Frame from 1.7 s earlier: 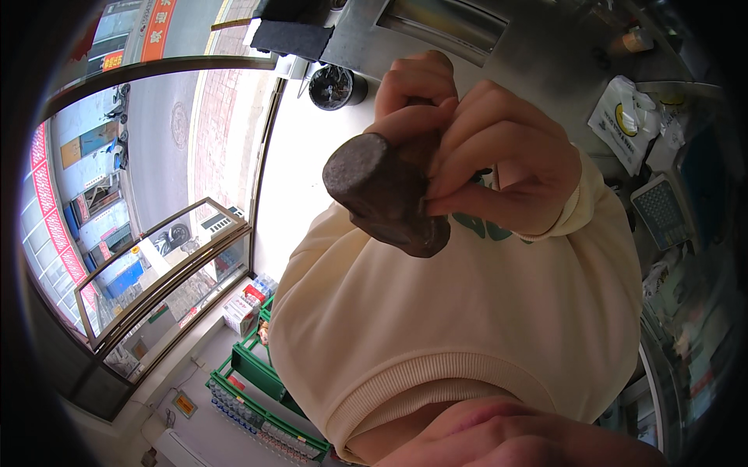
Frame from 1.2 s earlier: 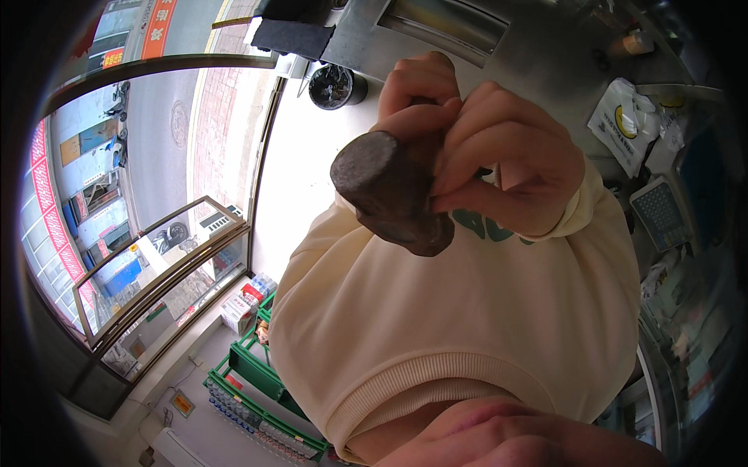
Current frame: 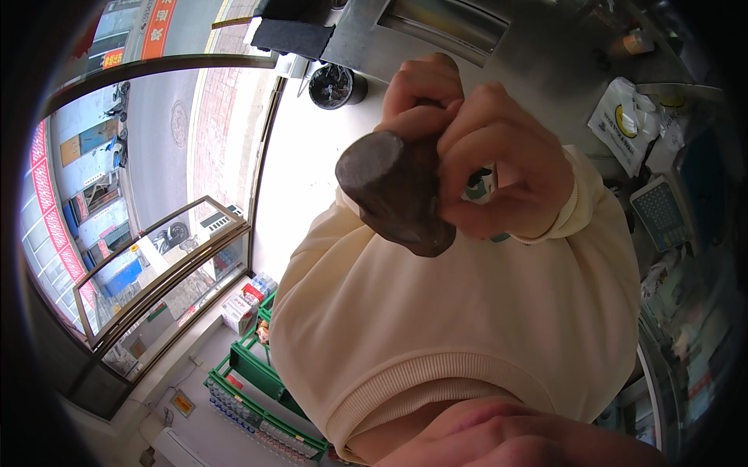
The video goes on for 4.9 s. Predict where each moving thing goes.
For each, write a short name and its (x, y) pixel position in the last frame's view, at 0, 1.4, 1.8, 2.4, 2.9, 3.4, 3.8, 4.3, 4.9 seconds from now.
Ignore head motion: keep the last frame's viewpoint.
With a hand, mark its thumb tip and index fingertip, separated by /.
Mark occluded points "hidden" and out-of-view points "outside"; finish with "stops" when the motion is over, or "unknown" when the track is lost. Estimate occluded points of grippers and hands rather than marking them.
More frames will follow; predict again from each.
small sledgehammer with wooden handle: (402, 183) (406, 174) (404, 174) (407, 175) (409, 175) (409, 177) (407, 176) (410, 175) (409, 169)
left hand: (444, 129)/(462, 118) (476, 133)/(464, 113) (477, 133)/(462, 116) (478, 139)/(460, 108) (480, 139)/(465, 111) (485, 143)/(465, 115) (484, 142)/(462, 111) (479, 134)/(469, 105) (485, 131)/(467, 106)
right hand: (437, 210)/(443, 186) (447, 193)/(451, 166) (448, 199)/(453, 170) (448, 187)/(452, 166) (452, 194)/(452, 168) (455, 199)/(458, 174) (448, 196)/(456, 171) (456, 193)/(456, 170) (451, 197)/(457, 166)

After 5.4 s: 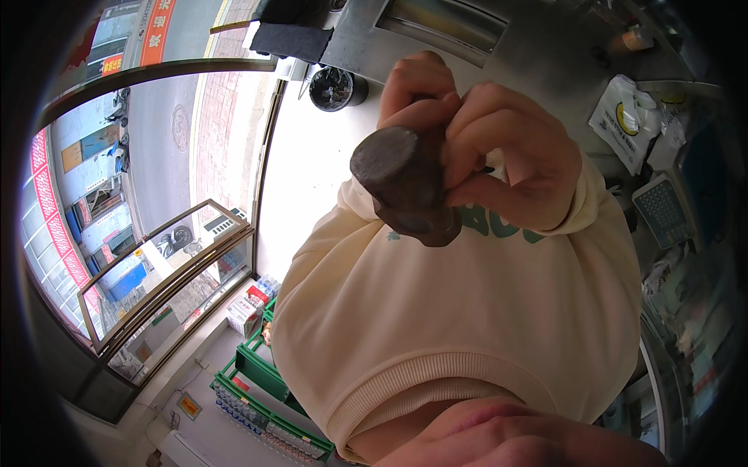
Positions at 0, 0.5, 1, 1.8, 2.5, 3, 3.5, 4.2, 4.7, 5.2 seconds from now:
small sledgehammer with wooden handle: (409, 176) (395, 173) (375, 160) (403, 174) (410, 169) (408, 176) (410, 177) (407, 175) (410, 170) (402, 175)
left hand: (481, 145)/(465, 112) (476, 136)/(460, 101) (412, 139)/(434, 97) (468, 147)/(464, 117) (473, 139)/(460, 98) (479, 120)/(462, 105) (475, 128)/(460, 107) (483, 122)/(463, 103) (481, 139)/(462, 97) (479, 112)/(457, 101)
right hand: (448, 197)/(455, 172) (458, 219)/(464, 196) (456, 206)/(486, 184) (439, 196)/(452, 175) (450, 184)/(455, 163) (448, 201)/(458, 181) (449, 191)/(455, 176) (450, 201)/(459, 184) (448, 188)/(457, 170) (447, 203)/(456, 184)

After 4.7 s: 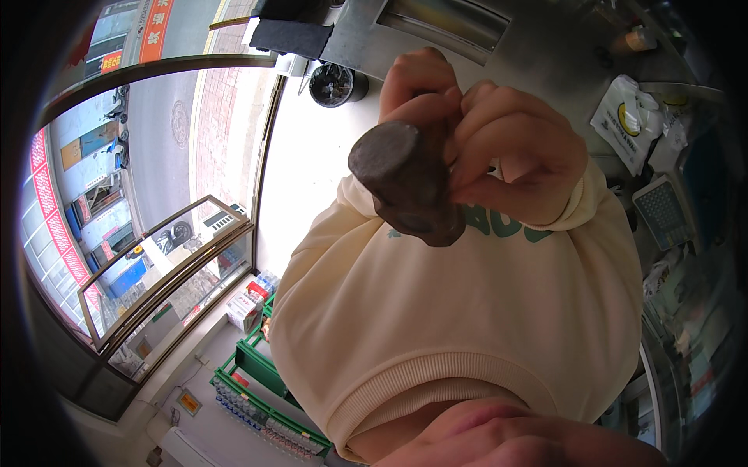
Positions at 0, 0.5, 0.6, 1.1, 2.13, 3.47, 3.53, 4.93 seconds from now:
small sledgehammer with wooden handle: (411, 174) (403, 180) (402, 182) (400, 185) (402, 189) stops
left hand: (483, 142)/(465, 101) (482, 115)/(460, 106) (479, 114)/(455, 106) (480, 134)/(457, 109) (467, 115)/(449, 110) (476, 128)/(453, 120) (476, 127)/(453, 119) (476, 127)/(461, 117)
right hand: (450, 194)/(460, 177) (448, 208)/(459, 192) (445, 216)/(457, 194) (436, 210)/(444, 195) (446, 210)/(453, 200) (446, 241)/(452, 216) (444, 240)/(449, 217) (450, 230)/(451, 220)

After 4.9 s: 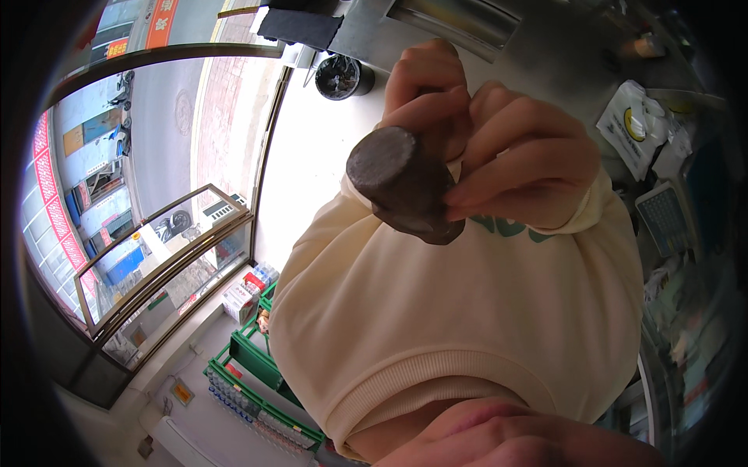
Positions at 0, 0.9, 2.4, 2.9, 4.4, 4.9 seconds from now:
small sledgehammer with wooden handle: (411, 176) (414, 164) (393, 165) (394, 148) (390, 130) (389, 132)
left hand: (487, 114)/(474, 100) (490, 103)/(480, 92) (466, 131)/(452, 92) (463, 130)/(451, 73) (369, 55)/(381, 60) (385, 74)/(389, 67)
right hand: (458, 214)/(462, 200) (455, 207)/(468, 186) (431, 194)/(435, 171) (422, 171)/(433, 142) (427, 153)/(440, 120) (422, 154)/(428, 121)

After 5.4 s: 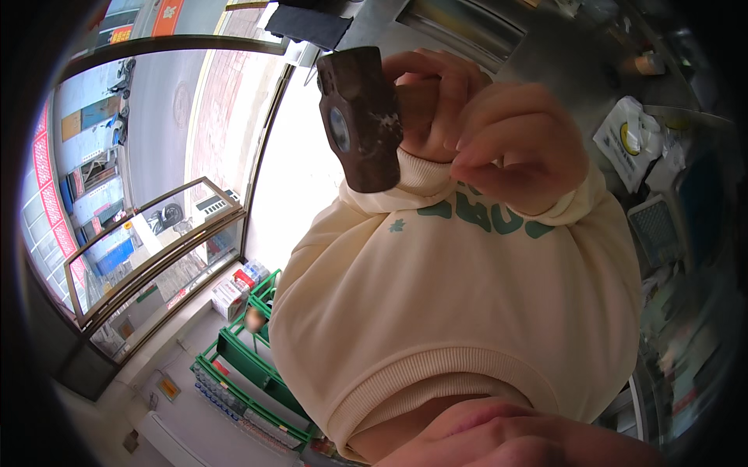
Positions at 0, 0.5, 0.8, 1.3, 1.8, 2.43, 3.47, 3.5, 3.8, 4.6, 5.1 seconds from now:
small sledgehammer with wooden handle: (376, 119) (352, 115) (305, 122) (229, 179) (224, 215) (224, 207) (219, 215) (220, 214) (240, 199) (374, 129) (496, 128)
left hand: (418, 94)/(417, 68) (401, 104)/(386, 82) (338, 119)/(336, 102) (243, 171)/(239, 161) (230, 199)/(226, 196) (227, 190)/(225, 187) (224, 212)/(226, 197) (225, 213)/(230, 195) (255, 204)/(262, 204) (398, 157)/(414, 161) (512, 172)/(522, 175)
right hand: (461, 163)/(471, 149) (430, 119)/(451, 105) (359, 107)/(371, 89) (250, 111)/(237, 94) (264, 72)/(265, 69) (291, 56)/(292, 53) (205, 194)/(191, 194) (209, 200)/(194, 201) (230, 199)/(214, 198) (398, 121)/(379, 116) (528, 142)/(535, 131)

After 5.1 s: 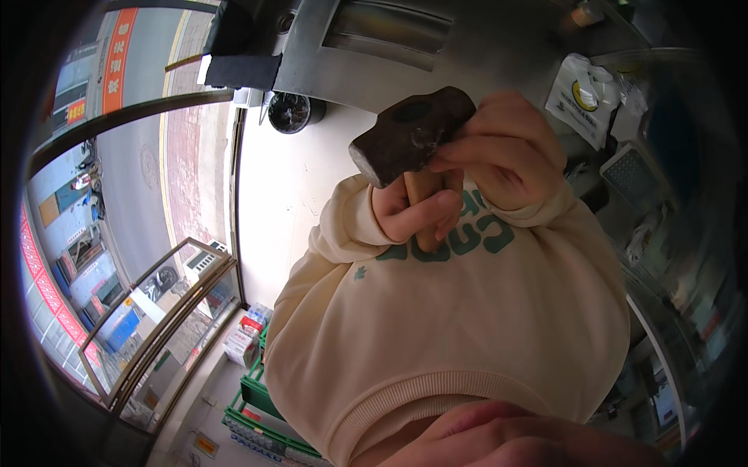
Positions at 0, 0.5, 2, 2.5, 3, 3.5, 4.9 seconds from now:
small sledgehammer with wooden handle: (417, 148) (426, 137) (432, 130) (428, 123) (428, 122) (428, 118) (426, 115)
left hand: (443, 189)/(457, 186) (446, 179)/(452, 189) (452, 172)/(466, 171) (448, 168)/(463, 166) (450, 164)/(468, 159) (451, 162)/(467, 153) (449, 163)/(469, 143)
right hand: (451, 154)/(449, 146) (462, 135)/(460, 140) (466, 143)/(475, 135) (461, 139)/(474, 133) (463, 133)/(481, 127) (458, 139)/(486, 129) (457, 148)/(486, 131)

